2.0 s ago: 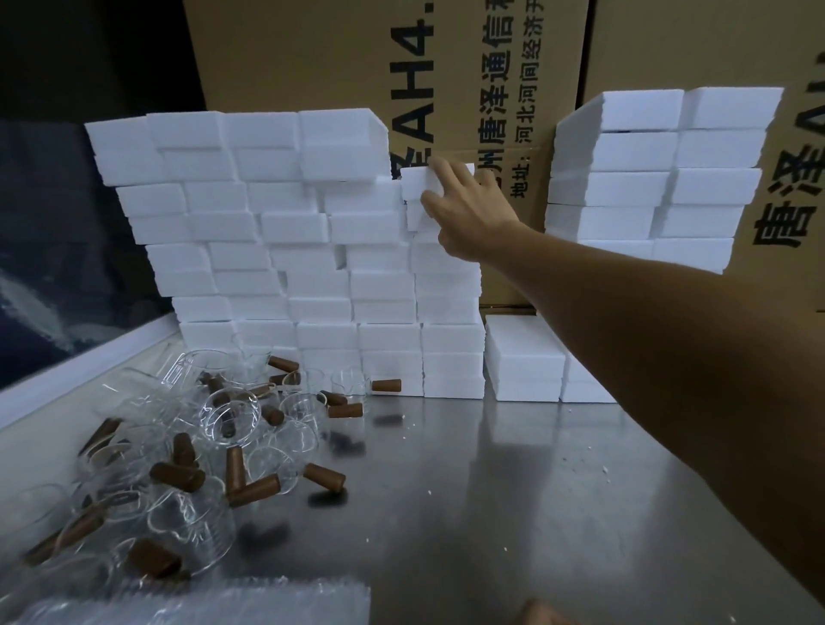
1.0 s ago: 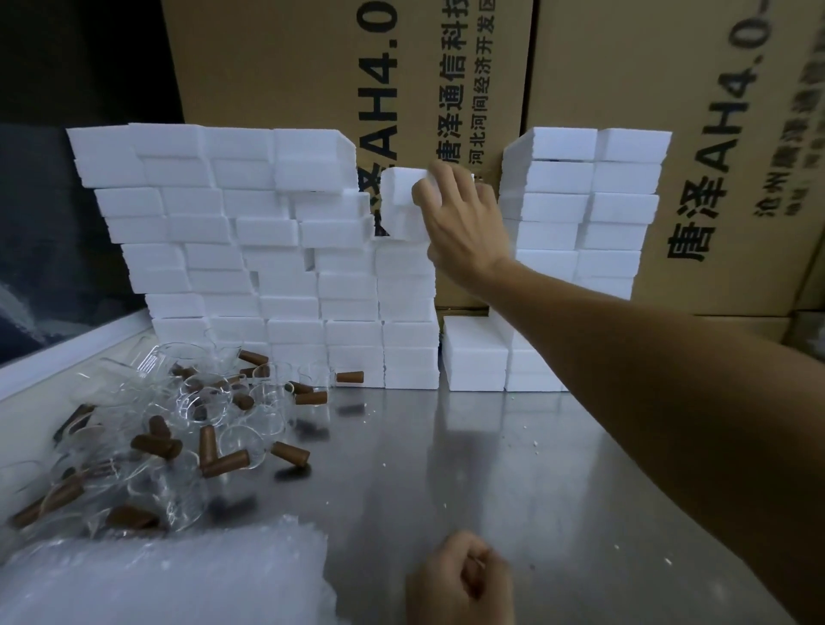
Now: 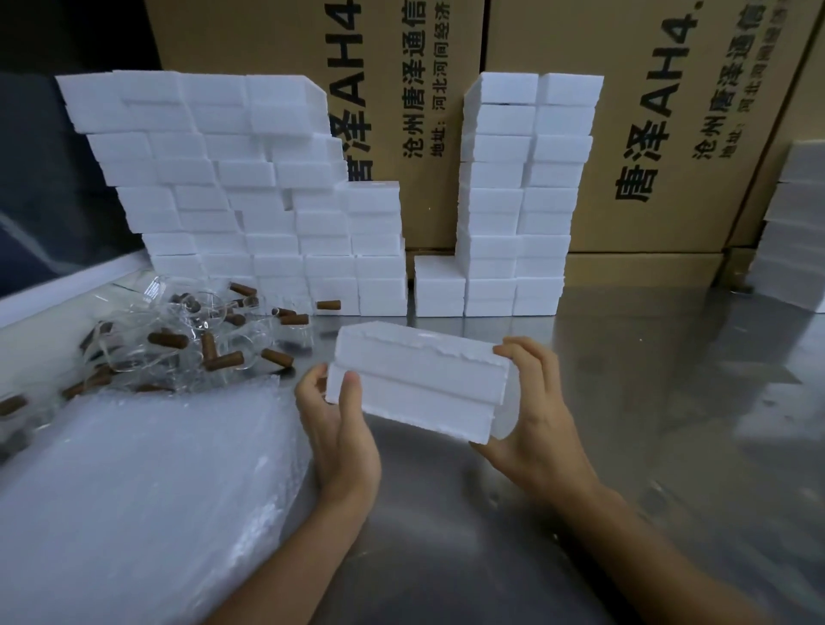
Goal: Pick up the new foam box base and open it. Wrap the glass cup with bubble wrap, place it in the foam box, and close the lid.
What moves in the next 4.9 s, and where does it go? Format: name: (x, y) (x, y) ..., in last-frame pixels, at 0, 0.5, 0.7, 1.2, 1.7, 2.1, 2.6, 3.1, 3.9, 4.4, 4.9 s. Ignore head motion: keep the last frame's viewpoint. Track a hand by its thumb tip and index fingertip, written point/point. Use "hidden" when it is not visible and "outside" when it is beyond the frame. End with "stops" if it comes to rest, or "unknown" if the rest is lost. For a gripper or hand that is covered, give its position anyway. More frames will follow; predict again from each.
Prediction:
white foam box lid: (423, 360) (428, 377) (433, 384) (430, 374) (424, 403) (430, 391) stops
white foam box base: (414, 402) (428, 427) (433, 436) (433, 471) stops
glass cup with wooden handle: (303, 305) (303, 305) (303, 305) (303, 305) (303, 305) (303, 305) (303, 305) (303, 305) (338, 292) (410, 360) (424, 396)
left hand: (350, 374)/(333, 358) (365, 377)/(350, 381) (370, 385)/(356, 387) (363, 393)/(368, 396) (370, 407)/(350, 416) (376, 394)/(375, 390) (395, 401)/(395, 397) (389, 400)/(388, 396) (386, 399)/(387, 389) (354, 362)/(374, 369) (436, 436)/(405, 346)
right hand: (453, 426)/(496, 347) (476, 432)/(493, 362) (465, 468)/(494, 367) (484, 405)/(504, 355) (478, 419)/(489, 405) (472, 406)/(477, 388) (379, 360)/(380, 360) (327, 317)/(328, 291) (365, 297)/(371, 294) (457, 368)/(445, 371) (480, 394)/(462, 387)

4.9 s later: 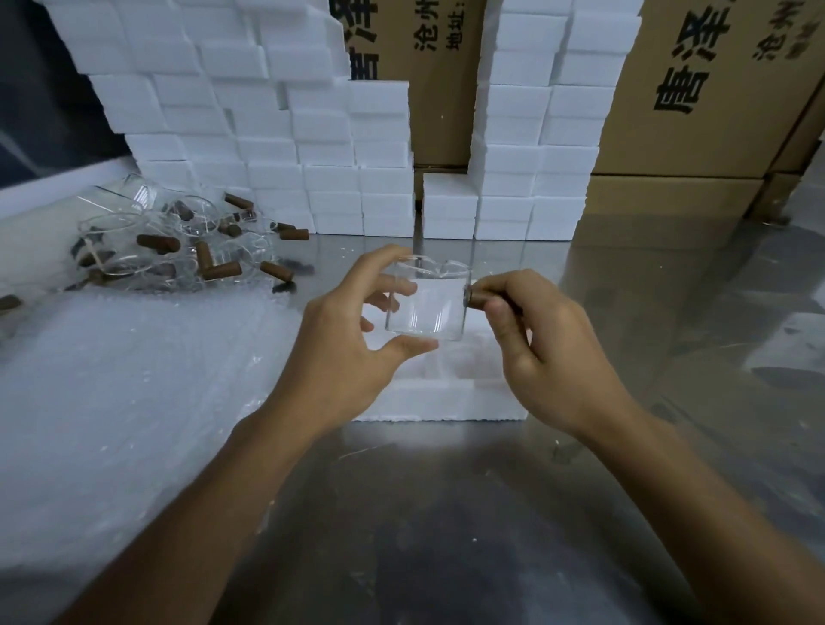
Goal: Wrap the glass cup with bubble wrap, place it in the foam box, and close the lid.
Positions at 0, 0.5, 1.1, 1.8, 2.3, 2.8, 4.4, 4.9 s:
glass cup with wooden handle: (429, 299) (432, 307) (430, 306) (454, 283) (457, 289) (535, 261) (467, 299) (435, 325)
bubble wrap sheet: (142, 406) (142, 406) (142, 406) (136, 405) (141, 377) (354, 328) (393, 287) (402, 292)
left hand: (440, 339)/(409, 243) (433, 345)/(397, 258) (437, 343)/(398, 248) (245, 315)/(232, 307) (261, 287)/(267, 260) (416, 336)/(387, 314) (382, 358)/(412, 244) unknown
right hand: (490, 297)/(471, 291) (451, 339)/(469, 265) (444, 344)/(463, 264) (461, 334)/(493, 252) (458, 340)/(496, 280) (478, 303)/(544, 301) (484, 273)/(452, 310) (463, 291)/(437, 334)

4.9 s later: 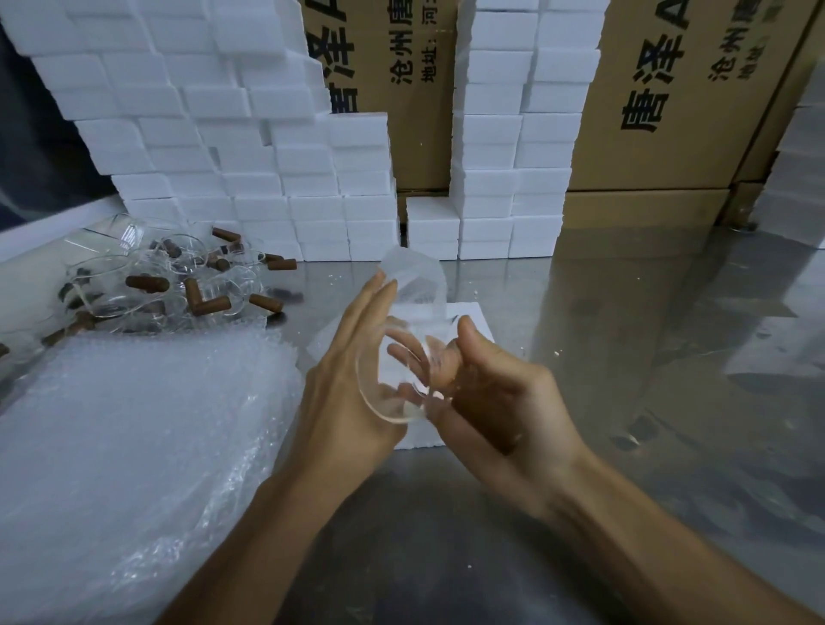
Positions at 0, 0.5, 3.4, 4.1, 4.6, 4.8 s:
glass cup with wooden handle: (412, 370) (436, 358) (352, 346) (399, 358) (425, 351) (421, 358)
bubble wrap sheet: (392, 318) (401, 323) (409, 325) (443, 296) (482, 276) (476, 285)
right hand: (444, 324)/(420, 369) (462, 320)/(425, 325) (481, 301)/(472, 294) (430, 332)/(420, 336) (482, 301)/(473, 343) (475, 307)/(479, 355)

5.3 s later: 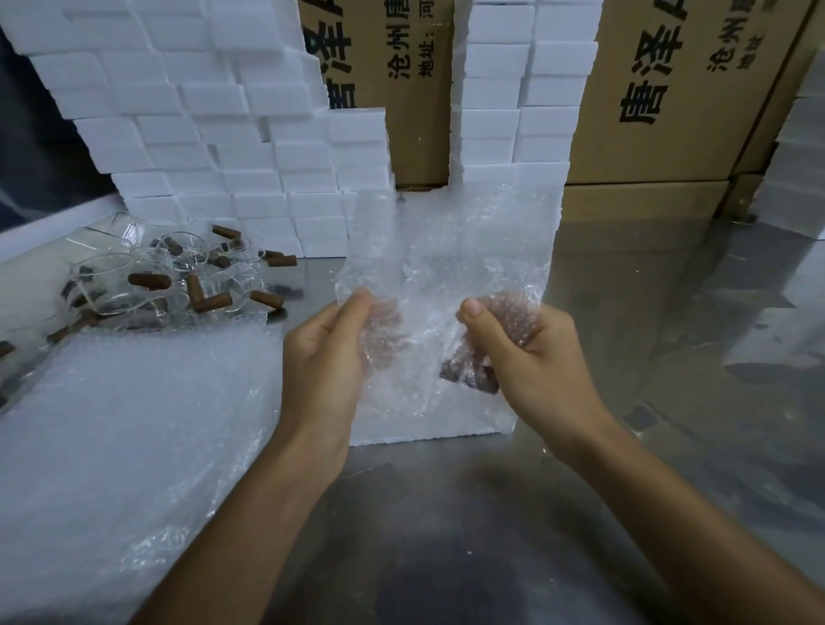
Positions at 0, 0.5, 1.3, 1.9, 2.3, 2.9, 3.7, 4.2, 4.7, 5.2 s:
glass cup with wooden handle: (407, 361) (392, 364) (419, 363) (448, 355) (456, 379) (450, 353) (429, 369) (422, 384) (425, 387) (405, 354)
bubble wrap sheet: (441, 303) (422, 302) (411, 336) (458, 352) (460, 377) (459, 337) (429, 359) (422, 378) (427, 383) (412, 352)
left hand: (369, 291)/(399, 295) (346, 289)/(364, 274) (366, 298)/(389, 284) (477, 372)/(471, 341) (518, 451)/(437, 430) (500, 355)/(466, 309) (480, 393)/(418, 310) (451, 422)/(441, 325) (474, 424)/(443, 328) (457, 345)/(406, 317)
right hand: (471, 303)/(467, 346) (461, 316)/(488, 246) (480, 306)/(518, 372) (529, 288)/(547, 359) (512, 290)/(528, 373) (512, 268)/(478, 338) (468, 361)/(422, 349) (392, 397)/(426, 420) (408, 394)/(416, 431) (427, 364)/(421, 322)

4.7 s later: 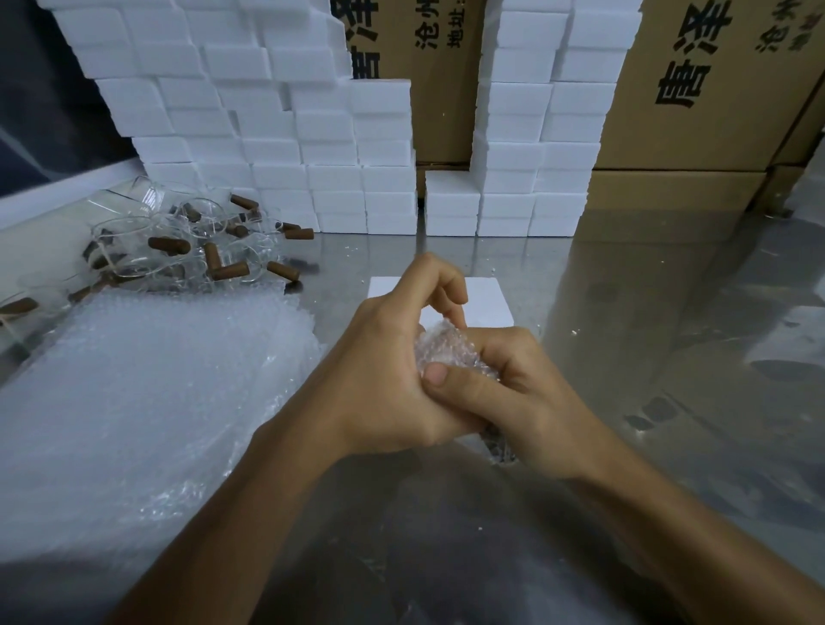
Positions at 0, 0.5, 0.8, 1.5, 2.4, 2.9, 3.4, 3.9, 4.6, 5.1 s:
glass cup with wooden handle: (446, 361) (427, 328) (424, 325) (473, 298) (475, 308) (463, 293) (454, 304) (416, 313) (409, 337) (415, 342)
bubble wrap sheet: (449, 357) (433, 326) (431, 325) (478, 296) (479, 307) (469, 291) (459, 304) (422, 310) (413, 336) (419, 341)
left hand: (495, 401)/(468, 301) (481, 320)/(429, 290) (430, 255)/(410, 288) (438, 293)/(455, 258) (461, 311)/(455, 311) (457, 336)/(432, 260) (455, 347)/(425, 257) (437, 340)/(383, 306) (428, 364)/(387, 311) (448, 355)/(397, 305)
right hand: (428, 367)/(435, 405) (450, 338)/(444, 296) (413, 397)/(444, 285) (479, 336)/(467, 288) (490, 297)/(465, 300) (455, 339)/(472, 266) (453, 348)/(481, 273) (453, 339)/(468, 266) (459, 325)/(459, 305) (463, 345)/(463, 327)

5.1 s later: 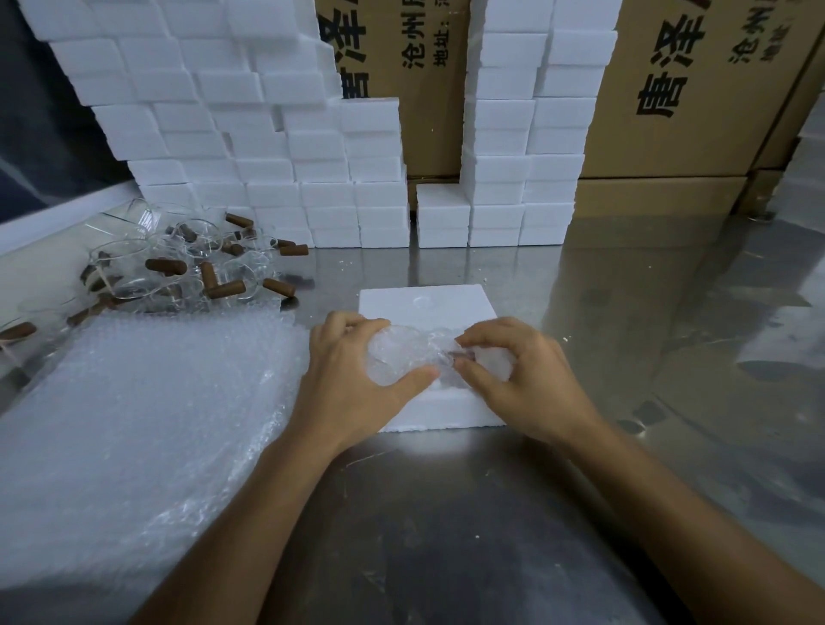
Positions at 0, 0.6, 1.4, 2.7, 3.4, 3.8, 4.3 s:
white foam box lid: (428, 309) (435, 265) (441, 330) (432, 336) (432, 335) (435, 335) (444, 311)
white foam box base: (434, 389) (434, 389) (434, 389) (434, 398) (434, 399) (436, 394) (437, 370)
left hand: (441, 366)/(391, 319) (355, 281)/(364, 265) (360, 305)/(331, 350) (349, 313)/(355, 315) (347, 312)/(359, 328) (349, 314)/(352, 365) (387, 304)/(376, 304)
right hand: (456, 356)/(455, 338) (516, 291)/(528, 261) (536, 322)/(516, 293) (498, 318)/(494, 297) (493, 323)/(492, 298) (481, 330)/(497, 289) (508, 332)/(490, 314)

